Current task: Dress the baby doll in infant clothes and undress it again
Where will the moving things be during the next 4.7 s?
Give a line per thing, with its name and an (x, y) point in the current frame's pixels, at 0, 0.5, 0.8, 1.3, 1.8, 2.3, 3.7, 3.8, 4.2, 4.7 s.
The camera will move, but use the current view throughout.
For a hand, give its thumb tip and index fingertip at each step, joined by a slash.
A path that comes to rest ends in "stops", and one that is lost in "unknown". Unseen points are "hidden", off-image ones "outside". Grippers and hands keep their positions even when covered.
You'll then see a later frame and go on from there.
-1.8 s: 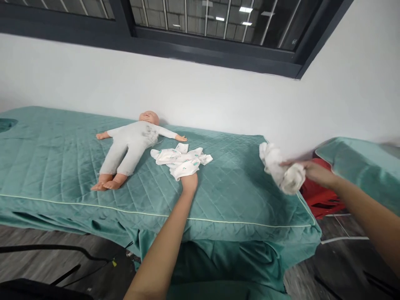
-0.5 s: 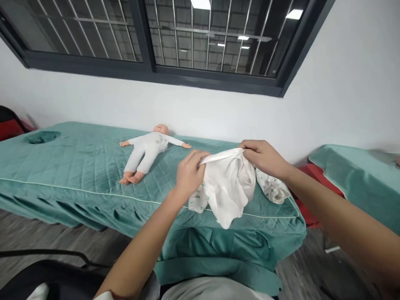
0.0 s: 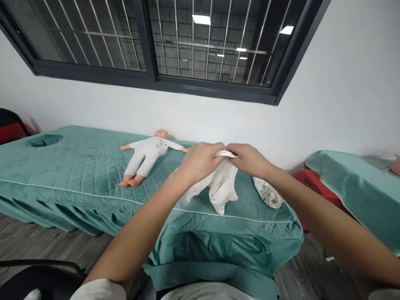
white printed baby shirt: (219, 182) (214, 170) (212, 186) (206, 177) (205, 172) (208, 170) (208, 168) stops
left hand: (222, 155)/(223, 157) (177, 151)/(181, 147) (182, 163)/(181, 163) (202, 176)/(202, 171) (199, 161)/(194, 157) (201, 158)/(197, 156) (179, 169)/(180, 164) (179, 168)/(180, 164) (180, 163)/(181, 163) (190, 176)/(192, 174)
right hand: (231, 158)/(225, 158) (252, 155)/(244, 155) (242, 167)/(240, 167) (205, 175)/(205, 170) (206, 164)/(217, 154) (210, 159)/(218, 155) (198, 164)/(201, 158) (196, 160)/(200, 155) (192, 156)/(195, 151) (202, 156)/(205, 151)

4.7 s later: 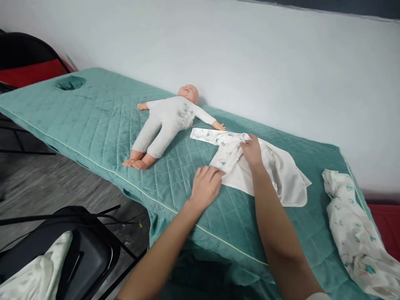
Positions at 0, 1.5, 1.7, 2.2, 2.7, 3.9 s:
white printed baby shirt: (253, 167) (256, 168) (253, 168) (252, 166) (251, 166) (244, 166)
left hand: (220, 177)/(223, 174) (231, 173)/(232, 174) (212, 164)/(211, 161) (220, 176)/(228, 176) (228, 181)/(231, 185) (222, 178)/(228, 182)
right hand: (242, 143)/(249, 134) (243, 146)/(246, 149) (241, 137)/(238, 141) (237, 147)/(234, 144) (230, 144)/(234, 138) (289, 170)/(291, 172)

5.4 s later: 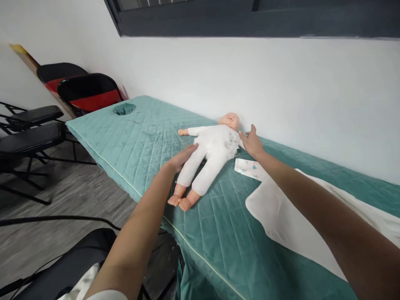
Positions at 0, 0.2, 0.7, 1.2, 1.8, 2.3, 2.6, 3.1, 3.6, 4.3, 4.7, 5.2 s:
baby doll with white cloth body: (216, 145) (216, 144) (238, 146) (338, 202) (337, 218) (338, 216) (352, 227) (347, 226) (356, 231) (337, 213) stops
white printed baby shirt: (306, 218) (306, 218) (306, 218) (306, 218) (269, 209) (273, 203) (275, 201) (275, 200) (277, 201) (275, 197) (351, 246) (282, 186)
right hand: (239, 131)/(252, 125) (231, 126)/(245, 125) (254, 120)/(272, 114) (351, 164)/(362, 157) (301, 173)/(295, 165) (292, 172)/(296, 166) (301, 172)/(305, 170) (298, 180)/(302, 178) (304, 177)/(303, 172) outside/(384, 206) (386, 209)/(364, 196) (366, 210)/(351, 196)

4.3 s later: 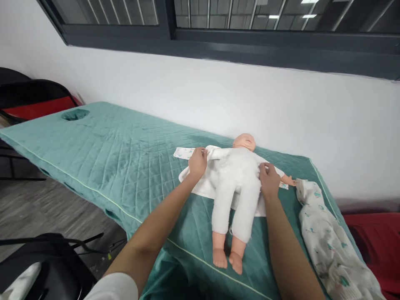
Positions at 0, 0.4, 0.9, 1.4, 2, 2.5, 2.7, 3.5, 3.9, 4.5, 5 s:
baby doll with white cloth body: (238, 173) (238, 173) (238, 173) (238, 173) (238, 173) (238, 173) (238, 173) (226, 165) stops
white printed baby shirt: (209, 175) (252, 197) (211, 166) (215, 163) (218, 161) (219, 162) (221, 160) (253, 193) (255, 185) (260, 184) (265, 184)
left hand: (205, 151)/(205, 151) (224, 146)/(225, 148) (236, 171)/(239, 167) (208, 181)/(210, 175) (206, 186)/(217, 176) (220, 184)/(218, 187) (240, 179)/(234, 182) (257, 166)/(261, 161) (254, 164)/(259, 161) (265, 173)/(267, 171) (266, 171)/(263, 171)
right hand: (261, 165)/(260, 165) (250, 164)/(249, 160) (242, 167)/(243, 162) (262, 175)/(259, 176) (255, 176)/(259, 179) (261, 174)/(264, 179) (263, 173)/(265, 178) (263, 170)/(266, 176) (280, 166)/(274, 168) (288, 159)/(287, 165) (287, 156)/(287, 162)

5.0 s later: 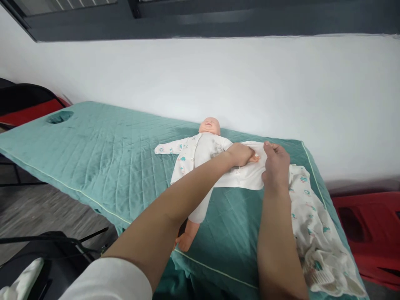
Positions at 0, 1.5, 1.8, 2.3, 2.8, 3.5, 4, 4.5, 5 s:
white printed baby shirt: (241, 173) (222, 168) (213, 155) (199, 161) (200, 160) (203, 155) (196, 160) stops
right hand: (266, 142)/(267, 148) (218, 157)/(219, 147) (207, 163)/(207, 150) (204, 166)/(203, 156) (206, 168)/(206, 172) (191, 172)/(186, 171) (212, 158)/(214, 147) (234, 163)/(234, 164) (233, 150)/(230, 147)

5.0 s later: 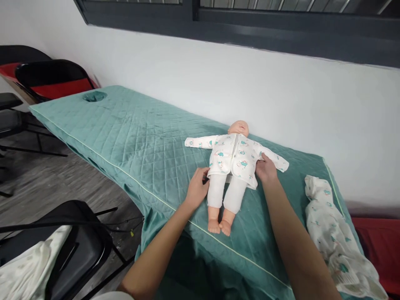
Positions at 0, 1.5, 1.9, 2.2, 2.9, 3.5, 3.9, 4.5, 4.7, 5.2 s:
baby doll with white cloth body: (231, 160) (231, 160) (231, 160) (231, 160) (232, 162) (237, 156) stops
white printed baby shirt: (233, 157) (234, 156) (234, 157) (235, 157) (234, 157) (238, 151) (239, 150) (240, 148) (240, 148) (239, 156)
left hand: (210, 179)/(212, 170) (208, 177)/(207, 179) (206, 179)/(206, 180) (205, 178)/(205, 179) (218, 146)/(224, 149) (228, 137)/(232, 139) (222, 146)/(221, 142) (226, 165)/(228, 159) (220, 158)/(221, 159) (202, 152)/(200, 151)
right hand: (261, 154)/(259, 150) (253, 187)/(259, 175) (252, 186)/(254, 182) (254, 191)/(254, 186) (258, 160)/(253, 158) (260, 149)/(256, 145) (257, 161)/(263, 156) (247, 171)/(246, 166) (254, 170)/(252, 170) (276, 179)/(276, 186)

